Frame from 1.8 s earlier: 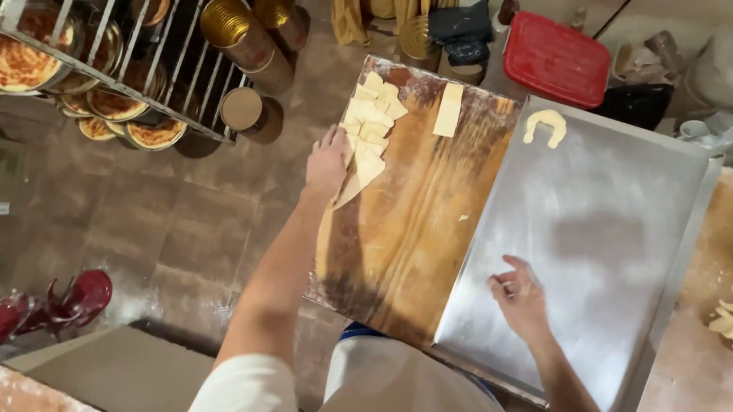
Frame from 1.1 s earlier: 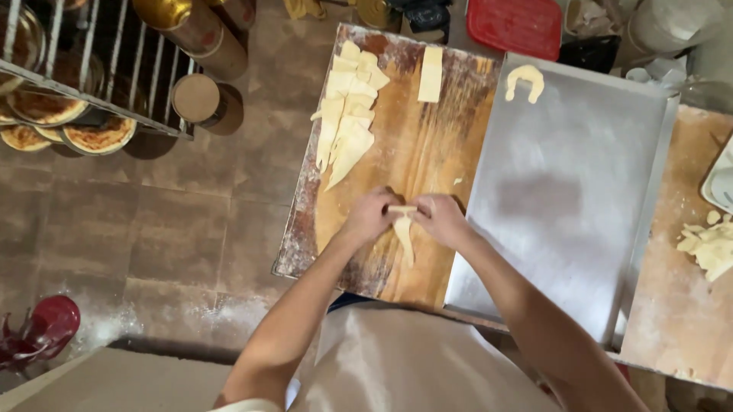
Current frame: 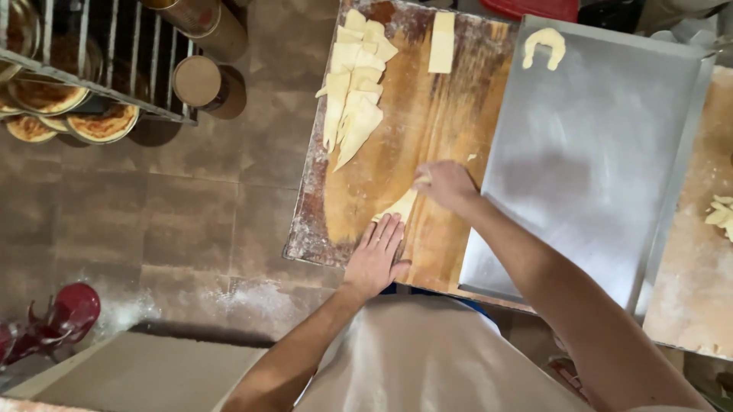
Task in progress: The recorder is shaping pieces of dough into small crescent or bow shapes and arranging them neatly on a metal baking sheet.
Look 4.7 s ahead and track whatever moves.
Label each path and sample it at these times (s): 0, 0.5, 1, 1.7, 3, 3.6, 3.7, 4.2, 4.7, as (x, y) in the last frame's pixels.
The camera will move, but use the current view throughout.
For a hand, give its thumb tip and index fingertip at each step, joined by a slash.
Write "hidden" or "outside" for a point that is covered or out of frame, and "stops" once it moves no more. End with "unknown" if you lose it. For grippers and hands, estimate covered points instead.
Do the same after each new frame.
pale dough piece: (401, 206) (417, 190) (433, 174) hidden (425, 132) (602, 97) (630, 57) (613, 19) (621, 21)
left hand: (408, 264)/(402, 223) (462, 174)/(454, 124) (421, 220)/(428, 204) (460, 177)/(445, 145) (362, 234)/(345, 200) (538, 125)/(542, 109) (568, 85)/(572, 73) (562, 53)/(557, 51) (568, 64)/(580, 4)
right hand: (415, 188)/(419, 180) (474, 129)/(478, 134) (430, 150)/(439, 138) (467, 139)/(464, 149) (404, 147)/(437, 113) (555, 134)/(563, 115) (588, 93)/(595, 77) (586, 54)/(594, 47) (574, 76)/(594, 74)

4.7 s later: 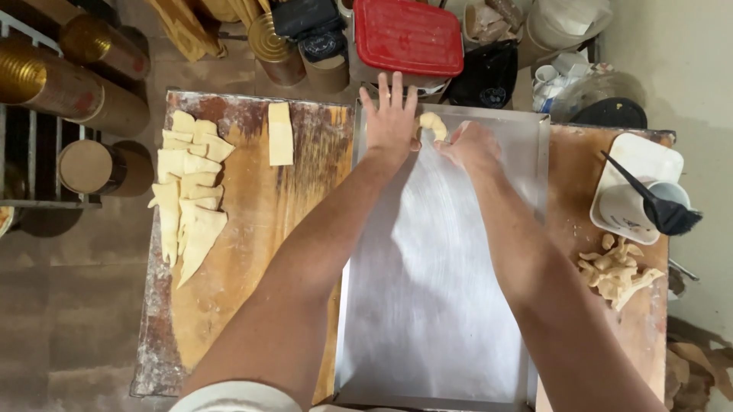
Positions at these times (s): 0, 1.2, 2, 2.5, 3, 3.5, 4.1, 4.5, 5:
pale dough piece: (200, 236) (246, 342) (263, 322) (260, 322) (262, 314) (264, 305) (271, 282) (253, 297) (238, 277)
left hand: (414, 148)/(411, 89) (241, 332)/(243, 320) (263, 323)/(259, 312) (274, 371)/(266, 334) (299, 281)/(279, 240) (264, 355)/(268, 332) (284, 282)/(279, 267) (271, 323)/(271, 295) (256, 282)/(232, 248)
right hand: (433, 151)/(456, 145) (247, 337)/(241, 314) (267, 339)/(281, 336) (276, 284)/(286, 269) (324, 228)/(327, 234) (278, 256)/(298, 252) (297, 232)/(304, 230) (283, 248)/(301, 244) (255, 287)/(272, 252)

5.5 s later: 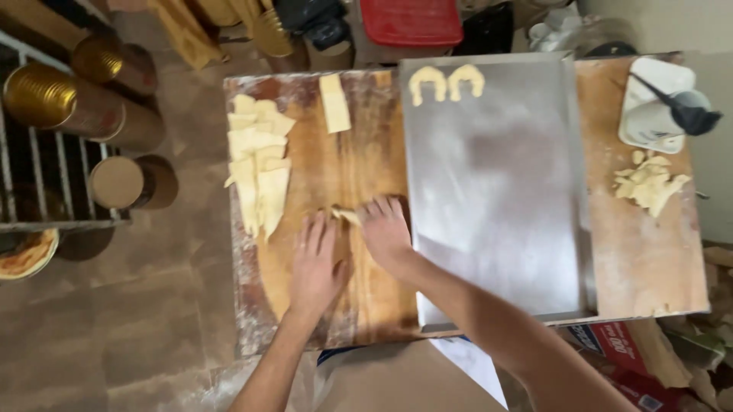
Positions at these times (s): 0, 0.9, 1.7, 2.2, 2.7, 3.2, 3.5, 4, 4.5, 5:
pale dough piece: (348, 215) (519, 59) (522, 70) stops
pale dough piece: hidden hidden hidden hidden (338, 266) (359, 263) (354, 259) (355, 242) (361, 211) (356, 231)
left hand: (343, 258)/(330, 222) (491, 78)/(486, 76) (482, 184)/(463, 167) (272, 167)/(264, 147) (336, 267)/(332, 259) (345, 253)/(342, 249) (347, 262)/(337, 258) (367, 290)/(361, 260) (372, 235)/(363, 221) (366, 278)/(364, 248)
right hand: (366, 221)/(364, 205) (510, 78)/(518, 74) (503, 111)/(521, 105) (464, 238)/(471, 225) (369, 265)/(362, 239) (366, 250)/(367, 243) (362, 269)/(373, 266) (356, 209)/(357, 199) (371, 186)/(382, 182) (360, 195)/(372, 191)

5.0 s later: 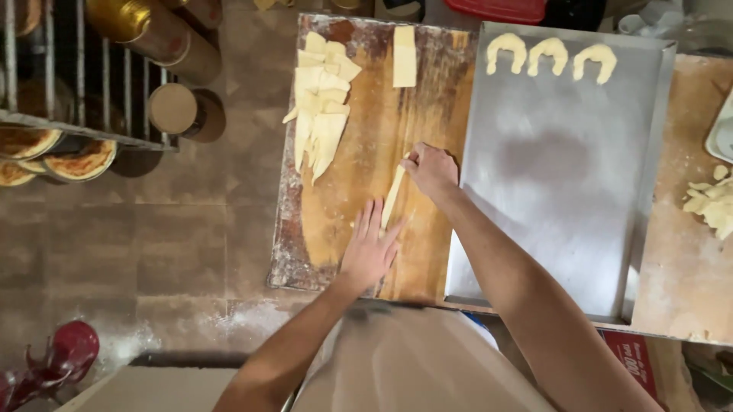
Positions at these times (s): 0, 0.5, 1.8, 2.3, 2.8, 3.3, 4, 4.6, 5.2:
pale dough piece: (393, 197) (405, 180) (386, 164) (617, 118) (623, 48) (644, 51) (658, 58) stops
pale dough piece: hidden hidden hidden hidden hidden hidden hidden (342, 128) (387, 241)
left hand: (397, 243)/(400, 214) (407, 197)/(409, 185) (355, 247)/(343, 207) (588, 121)/(587, 111) (594, 66)/(593, 58) (611, 73)/(617, 24) (396, 207)/(373, 191) (343, 143)/(335, 127) (378, 223)/(377, 218)
right hand: (402, 162)/(415, 160) (409, 153)/(422, 153) (393, 179)/(402, 150) (604, 135)/(612, 118) (620, 68)/(619, 70) (618, 81)/(639, 81) (673, 125)/(677, 116) (426, 221)/(435, 195) (396, 223)/(396, 218)

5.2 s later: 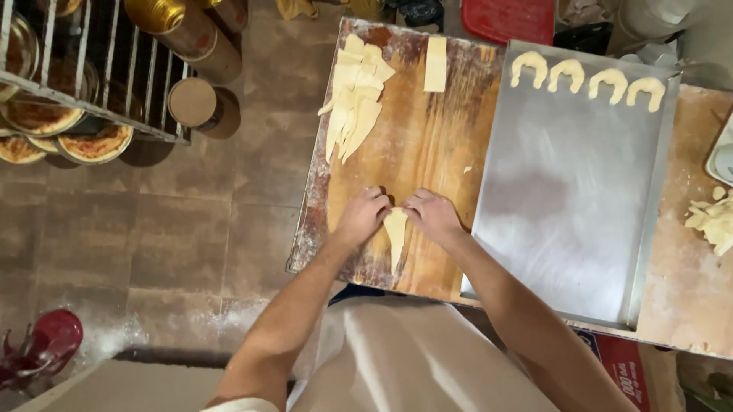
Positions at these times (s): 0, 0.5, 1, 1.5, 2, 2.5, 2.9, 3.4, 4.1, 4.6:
pale dough piece: (395, 229) (390, 227) (399, 190) (408, 172) (405, 166) (415, 169) (410, 162) (412, 138) (546, 91) (539, 61)
left hand: (388, 211)/(388, 206) (387, 251)/(374, 246) (404, 234)/(406, 203) (410, 201)/(407, 185) (417, 206)/(418, 173) (406, 186)/(409, 175) (430, 188)/(433, 159) (373, 214)/(357, 178) (501, 107)/(509, 100) (499, 84)/(495, 86)
right hand: (405, 212)/(406, 208) (406, 226)/(414, 221) (417, 171)/(420, 165) (415, 161)/(423, 163) (421, 148)/(427, 155) (415, 152)/(429, 155) (430, 135)/(434, 139) (396, 176)/(418, 139) (529, 116)/(533, 104) (521, 88)/(531, 88)

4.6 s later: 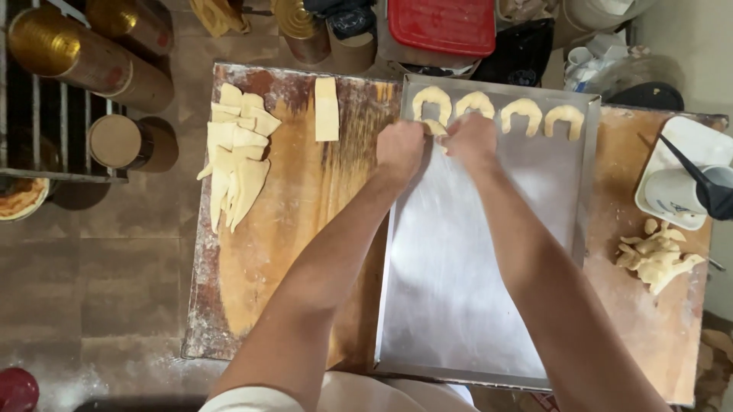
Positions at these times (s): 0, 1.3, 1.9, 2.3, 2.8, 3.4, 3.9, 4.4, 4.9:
pale dough piece: (434, 127) (399, 160) stops
pale dough piece: hidden (281, 281) (306, 293) (301, 308) (317, 230) (317, 254) (294, 294) (309, 244) (313, 267)
left hand: (415, 135)/(414, 135) (280, 286)/(278, 276) (305, 286)/(299, 278) (301, 352)/(288, 326) (328, 261)/(322, 226) (314, 295)/(318, 274) (306, 343)/(294, 311) (335, 270)/(321, 226) (307, 307)/(313, 287)
right hand: (440, 138)/(452, 137) (316, 307)/(320, 279) (309, 297)/(328, 303) (301, 300)/(311, 284) (331, 221)/(338, 205) (319, 223)/(328, 212) (292, 273)/(294, 244) (334, 217)/(340, 204) (315, 238)/(330, 230)

